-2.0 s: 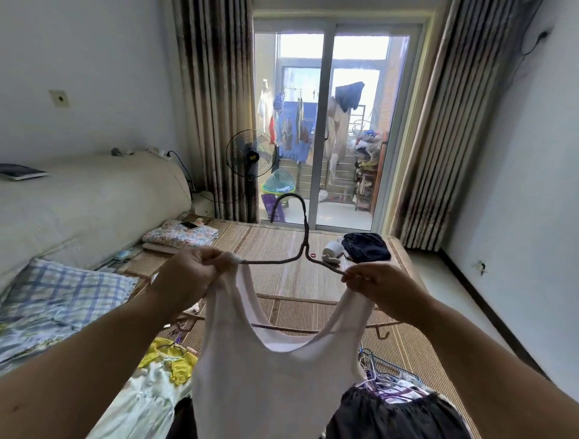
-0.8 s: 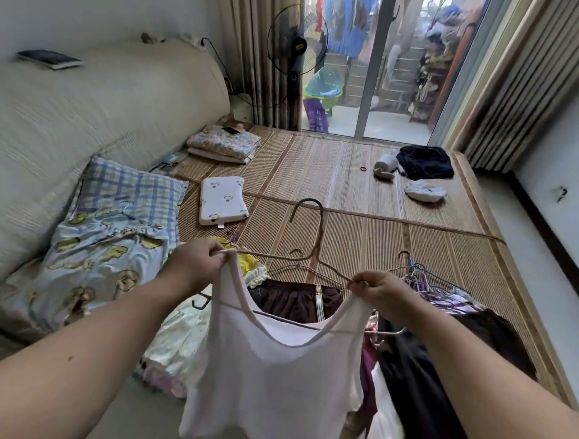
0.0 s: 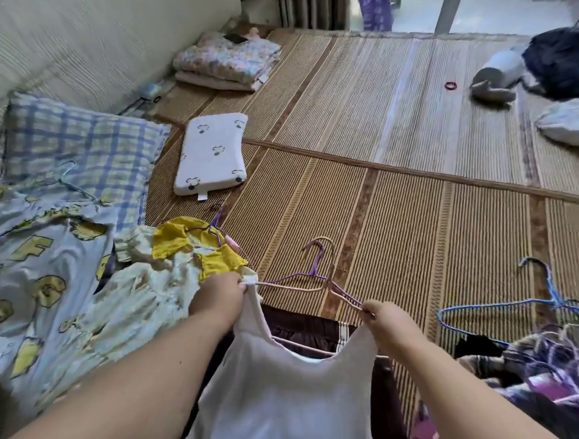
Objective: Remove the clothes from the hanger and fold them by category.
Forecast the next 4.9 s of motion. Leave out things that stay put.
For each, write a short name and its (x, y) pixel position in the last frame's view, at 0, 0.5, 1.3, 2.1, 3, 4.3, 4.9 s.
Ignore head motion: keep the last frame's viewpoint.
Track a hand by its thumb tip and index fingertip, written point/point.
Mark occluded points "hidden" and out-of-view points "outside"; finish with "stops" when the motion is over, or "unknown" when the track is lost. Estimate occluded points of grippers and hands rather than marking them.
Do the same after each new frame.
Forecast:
white tank top on hanger: (294, 394) (286, 393) (265, 398) stops
black elastic-waist shorts on hanger: (543, 412) (543, 412) outside outside outside (196, 315) (165, 318)
left hand: (243, 275)/(241, 288) (350, 369)/(349, 337) outside/(535, 381) outside unknown
right hand: (363, 312)/(362, 321) (431, 361)/(425, 338) outside unknown

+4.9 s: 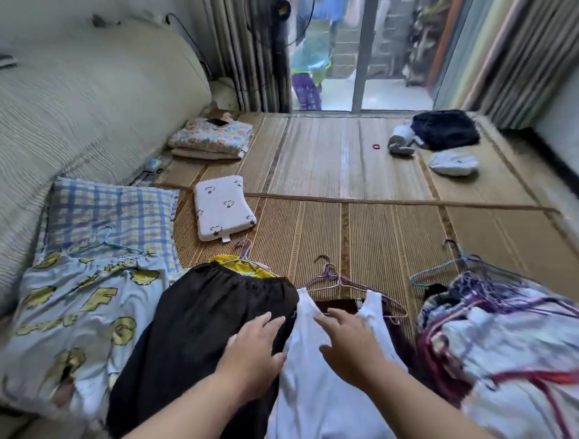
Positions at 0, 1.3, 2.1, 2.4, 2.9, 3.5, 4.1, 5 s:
red-trimmed camisole on hanger: (525, 394) outside outside outside outside outside outside outside
left hand: (286, 346)/(284, 308) (539, 366)/(515, 341) (534, 346)/(551, 357) (551, 370)/(576, 400) unknown
right hand: (321, 341)/(313, 308) outside outside outside outside outside outside outside

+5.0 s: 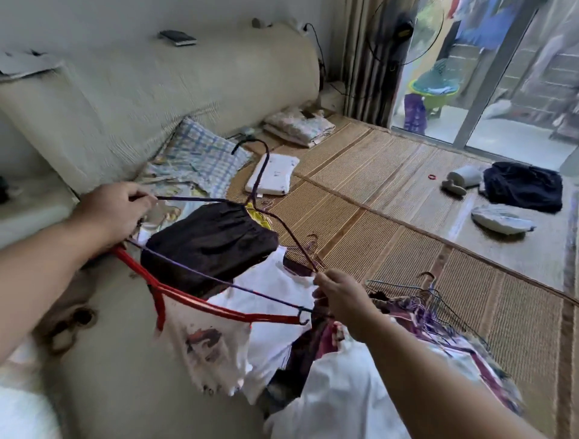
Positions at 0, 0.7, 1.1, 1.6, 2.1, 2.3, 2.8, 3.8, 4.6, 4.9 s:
red-trimmed camisole on hanger: (208, 339) (271, 290) (277, 296) (281, 306) stops
white collared blouse on hanger: (348, 398) (348, 398) (348, 398) (348, 398) (386, 395) (390, 400) (375, 371) (328, 390) outside outside
left hand: (154, 195)/(155, 201) (266, 227)/(264, 233) (281, 245)/(278, 240) (348, 306)/(356, 296) (367, 331)/(371, 320) (365, 325)/(362, 327) (343, 298)/(336, 302) (276, 308)/(286, 281) outside outside
right hand: (315, 274)/(312, 286) (338, 273)/(335, 283) (332, 280)/(332, 280) (392, 329)/(397, 315) (421, 364)/(461, 344) (438, 365)/(466, 354) (414, 343)/(424, 327) (440, 358)/(424, 349) unknown

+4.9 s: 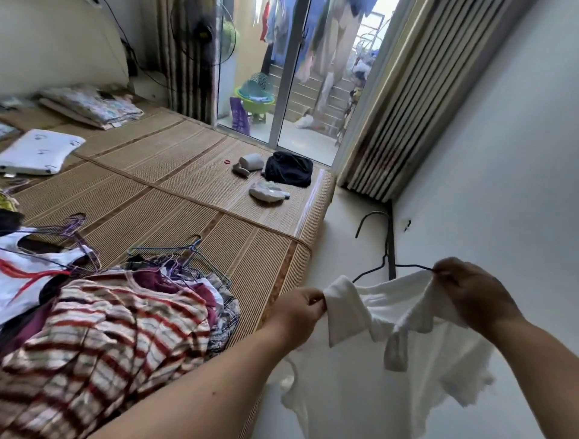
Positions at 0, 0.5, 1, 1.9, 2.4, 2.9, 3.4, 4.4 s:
white collared blouse on hanger: (380, 380) (344, 258) (296, 228) (237, 233) stops
red and white striped top on hanger: (109, 348) (109, 348) (109, 348) (109, 348) (109, 348) (111, 355) (137, 315) (333, 239)
left hand: (328, 300)/(331, 308) (311, 222)/(316, 227) (271, 203)/(275, 206) (233, 235)/(219, 234) (173, 300)/(157, 297) (143, 335)/(125, 335) (112, 279)/(83, 252) (316, 195)/(314, 196)
right hand: (439, 276)/(427, 272) (368, 198)/(363, 200) (304, 178)/(302, 180) (259, 220)/(254, 217) (197, 285)/(189, 277) (179, 293)/(180, 294) (189, 267)/(182, 262) (381, 167)/(373, 163)

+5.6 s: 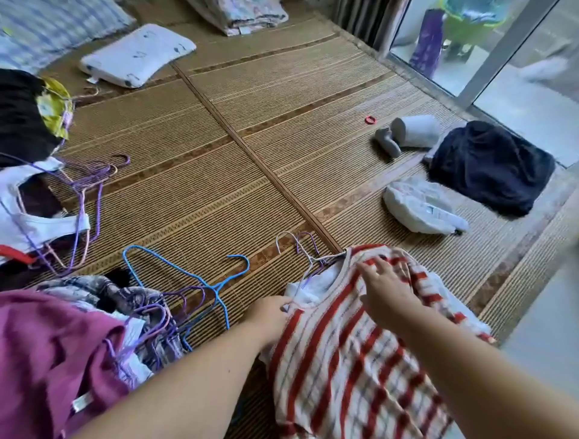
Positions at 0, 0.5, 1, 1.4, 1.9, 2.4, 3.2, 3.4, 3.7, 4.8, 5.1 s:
red and white striped top on hanger: (371, 348) (338, 338) stops
magenta collared shirt on hanger: (50, 362) (50, 362) (50, 362) (54, 437) outside outside hidden hidden outside (487, 225) (477, 215)
left hand: (294, 311)/(293, 306) outside/(234, 386) outside outside outside unknown
right hand: (370, 291)/(356, 258) (334, 436)/(330, 356) outside (105, 427)/(119, 425) outside unknown

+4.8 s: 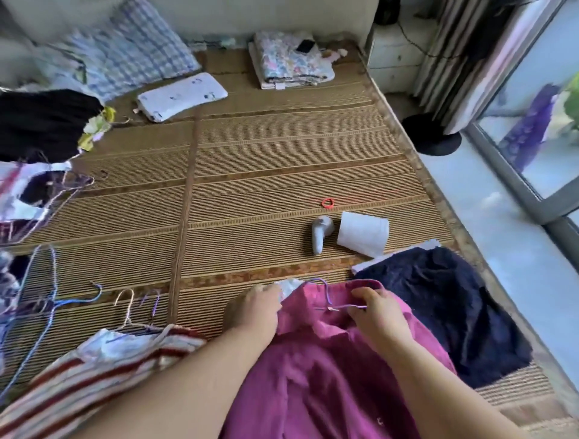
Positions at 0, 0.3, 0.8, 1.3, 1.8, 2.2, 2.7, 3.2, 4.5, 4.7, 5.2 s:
magenta collared shirt on hanger: (330, 385) (325, 365) stops
left hand: (277, 295)/(278, 287) (234, 329)/(240, 297) outside outside outside outside outside outside unknown
right hand: (349, 306)/(349, 296) (288, 323)/(286, 292) outside outside outside outside outside outside unknown

